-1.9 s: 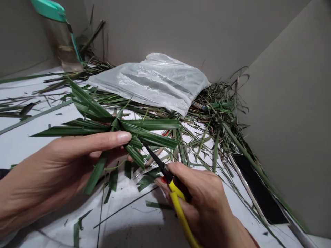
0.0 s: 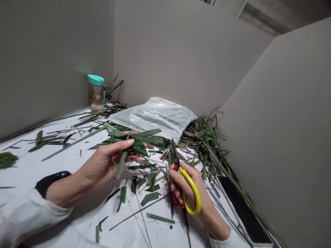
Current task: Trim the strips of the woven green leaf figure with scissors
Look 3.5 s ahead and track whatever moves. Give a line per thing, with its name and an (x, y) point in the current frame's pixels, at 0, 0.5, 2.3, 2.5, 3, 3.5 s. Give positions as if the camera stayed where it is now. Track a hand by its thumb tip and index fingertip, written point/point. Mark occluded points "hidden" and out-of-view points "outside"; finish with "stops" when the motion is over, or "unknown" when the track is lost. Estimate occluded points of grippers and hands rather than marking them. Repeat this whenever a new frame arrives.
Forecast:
woven green leaf figure: (129, 140) hidden (152, 173) (160, 167) (174, 156) (150, 163)
scissors with yellow and red handles: (180, 171) (187, 166) (193, 165) (198, 164) (202, 162) (193, 166)
right hand: (167, 168)/(171, 175) (178, 161)/(179, 170) (180, 167)/(183, 159) (183, 162)/(187, 157) (188, 158)/(191, 154) (178, 164)/(181, 158)

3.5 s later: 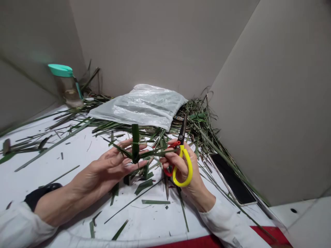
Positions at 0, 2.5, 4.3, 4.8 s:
woven green leaf figure: (136, 155) (117, 142) hidden (120, 146)
scissors with yellow and red handles: (181, 150) (159, 174) (161, 176) (161, 177)
right hand: (165, 151)/(169, 144) (148, 185)/(150, 178) (151, 179)/(154, 176) (153, 176)/(157, 183)

